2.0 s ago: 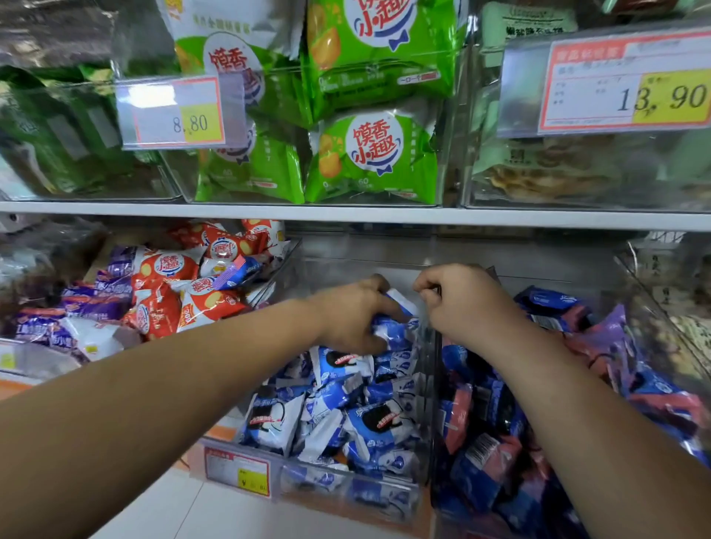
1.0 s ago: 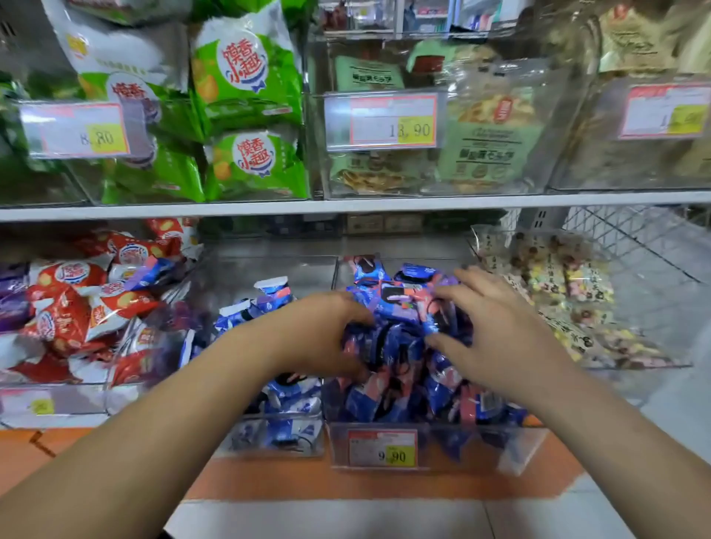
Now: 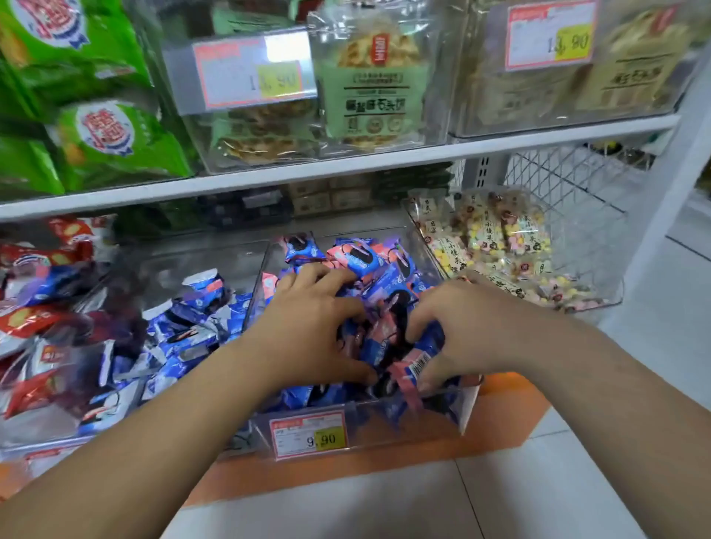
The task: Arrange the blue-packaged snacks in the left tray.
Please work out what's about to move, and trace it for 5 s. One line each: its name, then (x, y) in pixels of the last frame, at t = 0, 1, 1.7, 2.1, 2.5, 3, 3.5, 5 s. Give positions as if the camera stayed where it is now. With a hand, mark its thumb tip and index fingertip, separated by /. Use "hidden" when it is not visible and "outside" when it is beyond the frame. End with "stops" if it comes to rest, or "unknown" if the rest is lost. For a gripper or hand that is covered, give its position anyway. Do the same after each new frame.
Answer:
blue and white snack packet: hidden hidden hidden hidden hidden (408, 322) (410, 333) (403, 273)
left hand: (376, 381)/(367, 322) (423, 330)/(424, 291) (435, 328)/(413, 320) (426, 344)/(432, 312) (419, 327)/(417, 332) (402, 329)/(371, 328) (394, 326)/(404, 329) (408, 236)/(404, 243)
right hand: (408, 391)/(405, 337) (446, 292)/(433, 283) (456, 283)/(447, 258) (455, 286)/(445, 264) (443, 284)/(423, 260) (445, 286)/(433, 261) (446, 280)/(437, 262) (435, 265)/(430, 243)

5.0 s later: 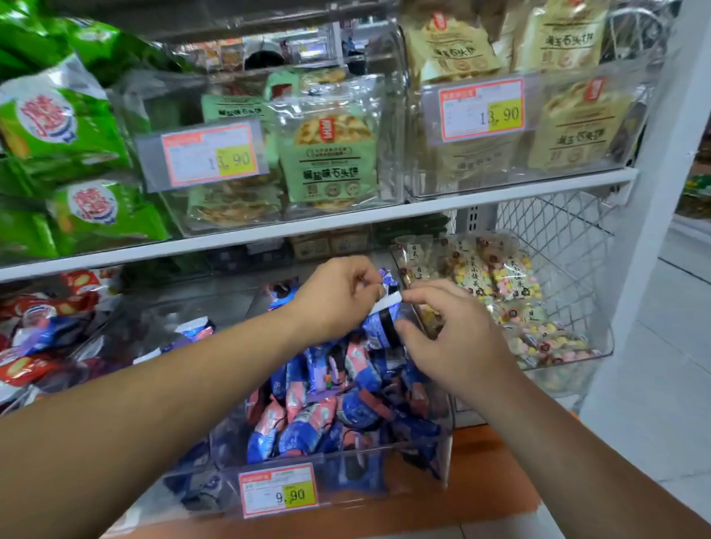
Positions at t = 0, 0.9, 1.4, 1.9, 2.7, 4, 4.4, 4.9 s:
blue and white snack packet: (384, 320) (191, 338) stops
blue and white snack packet: hidden hidden hidden hidden (395, 353) (273, 315) (175, 321) hidden
left hand: (381, 286)/(377, 293) (116, 342)/(119, 327) (289, 333)/(299, 322) (353, 331)/(361, 292) (385, 344)/(399, 340) (259, 301)/(266, 306) (163, 308)/(168, 314) (322, 347)/(332, 327)
right hand: (402, 316)/(399, 294) (182, 337)/(200, 313) (348, 309)/(355, 302) (387, 306)/(379, 287) (395, 282)/(385, 263) (344, 325)/(347, 331) (260, 320)/(256, 329) (356, 304)/(347, 307)

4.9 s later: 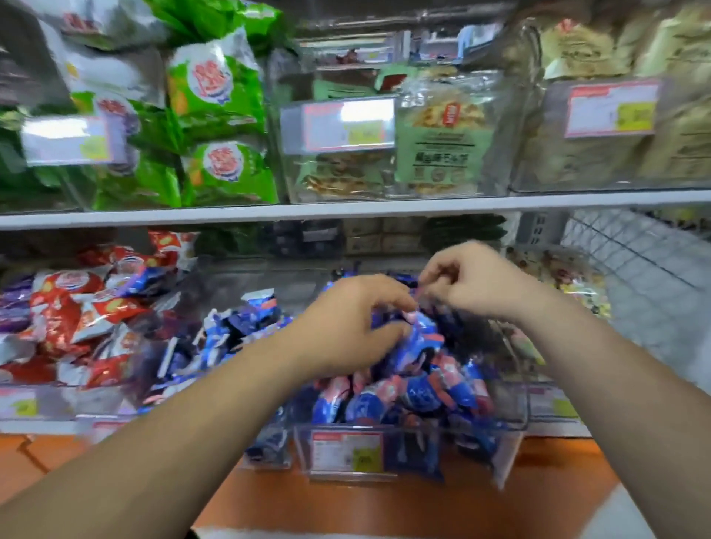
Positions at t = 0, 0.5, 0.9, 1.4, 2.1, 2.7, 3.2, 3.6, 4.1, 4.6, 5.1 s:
blue and pink snack packet with barcode: hidden hidden hidden (417, 305) (355, 338) (344, 357) stops
blue and pink snack packet: hidden hidden hidden hidden hidden hidden hidden hidden (450, 327) (415, 313) (345, 406)
left hand: (405, 325)/(414, 309) (441, 352)/(402, 350) (430, 327)/(455, 326) (415, 290)/(417, 292) (374, 307)/(359, 316) (349, 329)/(355, 318) (455, 340)/(464, 342) (457, 343)/(463, 336) (430, 346)/(442, 337) (397, 302)/(416, 306) (423, 300)/(426, 300)
right hand: (431, 293)/(422, 294) (451, 307)/(448, 309) (471, 304)/(454, 287) (443, 305)/(436, 296) (406, 378)/(413, 354) (396, 325)/(418, 343) (458, 294)/(452, 291) (473, 286)/(458, 282) (474, 287)/(457, 286) (438, 324)/(437, 319) (468, 290)/(458, 275)

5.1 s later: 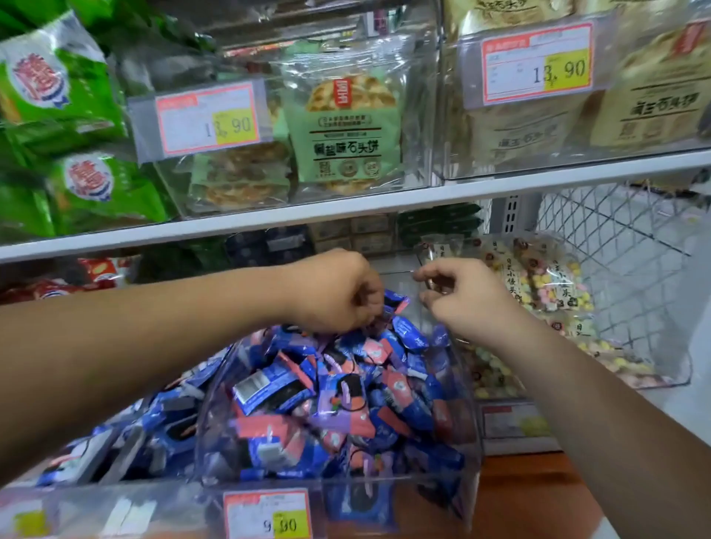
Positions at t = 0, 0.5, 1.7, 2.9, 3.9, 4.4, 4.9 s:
blue and pink snack packet: (409, 332) (415, 332) (444, 276) (180, 331) hidden hidden hidden
blue and pink snack packet: hidden hidden hidden hidden (395, 308) (392, 295) (367, 346)
left hand: (367, 312)/(371, 312) (410, 332)/(402, 327) (417, 381)/(410, 352) (137, 350)/(130, 325) (383, 309)/(398, 281) (389, 291)/(394, 280) (393, 305)/(383, 311)
right hand: (421, 295)/(410, 278) (425, 286)/(420, 275) (459, 267)/(464, 244) (196, 316)/(212, 302) (410, 294)/(411, 295) (416, 287)/(412, 281) (407, 290)/(401, 278)

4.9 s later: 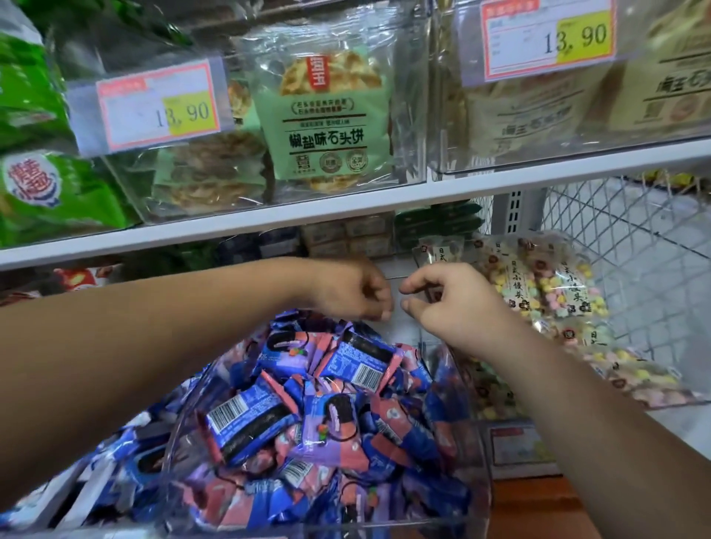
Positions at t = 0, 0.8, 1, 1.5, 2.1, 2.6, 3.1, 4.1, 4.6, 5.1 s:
blue and white snack packet: hidden hidden (377, 299) (225, 316) hidden hidden hidden hidden hidden hidden
blue and white snack packet: hidden hidden hidden hidden hidden hidden hidden (370, 312) (406, 277) (404, 292)
left hand: (389, 314)/(378, 321) (373, 328)/(376, 330) (365, 294)/(362, 296) (211, 290)/(211, 305) (283, 360)/(288, 349) (366, 342)/(374, 321) (368, 307)/(372, 288) (380, 293)/(364, 288) (380, 360)/(386, 366) (364, 357)/(382, 366)
right hand: (403, 297)/(396, 285) (399, 301)/(396, 301) (393, 305)/(394, 319) (293, 334)/(315, 335) (397, 371)/(387, 339) (395, 298)/(389, 284) (391, 305)/(390, 292) (372, 300)/(388, 287) (397, 281)/(416, 287) (397, 292)/(413, 294)

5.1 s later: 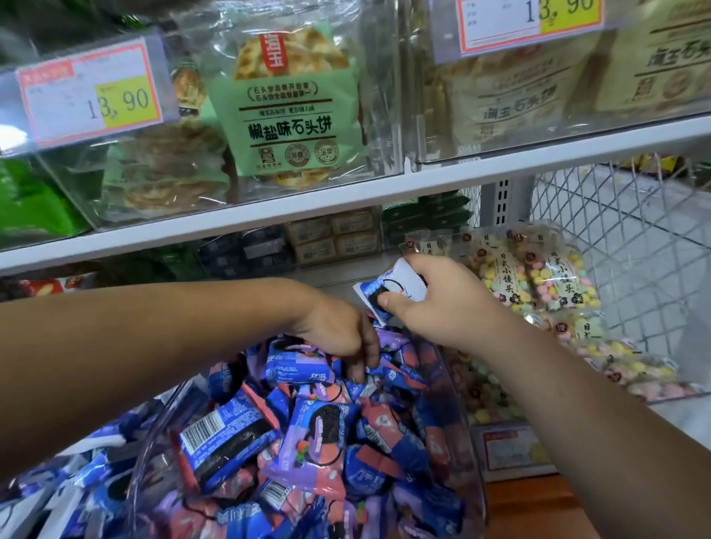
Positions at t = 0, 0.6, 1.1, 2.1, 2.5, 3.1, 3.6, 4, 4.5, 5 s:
blue and white snack packet: (390, 291) (380, 288) (244, 319) hidden hidden hidden hidden hidden hidden hidden
blue and white snack packet: (361, 387) (331, 308) (162, 344) hidden hidden hidden hidden hidden hidden hidden
blue and white snack packet: hidden hidden hidden hidden hidden hidden (346, 369) (325, 336) (284, 323) (222, 322)
blue and white snack packet: hidden hidden hidden hidden hidden hidden hidden hidden (359, 330) (316, 291)
left hand: (351, 360)/(371, 369) (330, 322)/(330, 309) (163, 311)/(188, 316) (319, 353)/(321, 335) (382, 374)/(374, 361) (357, 395)/(359, 376) (341, 384)/(366, 367) (318, 316)/(320, 305) (260, 304)/(275, 299) (206, 327)/(221, 309)
right hand: (382, 291)/(399, 293) (366, 295)/(394, 293) (200, 315)/(210, 304) (384, 402)/(390, 354) (387, 330)/(383, 332) (381, 338)/(379, 312) (381, 331)/(382, 315) (378, 373)/(377, 365) (376, 319)/(406, 333) (360, 288)/(338, 279)

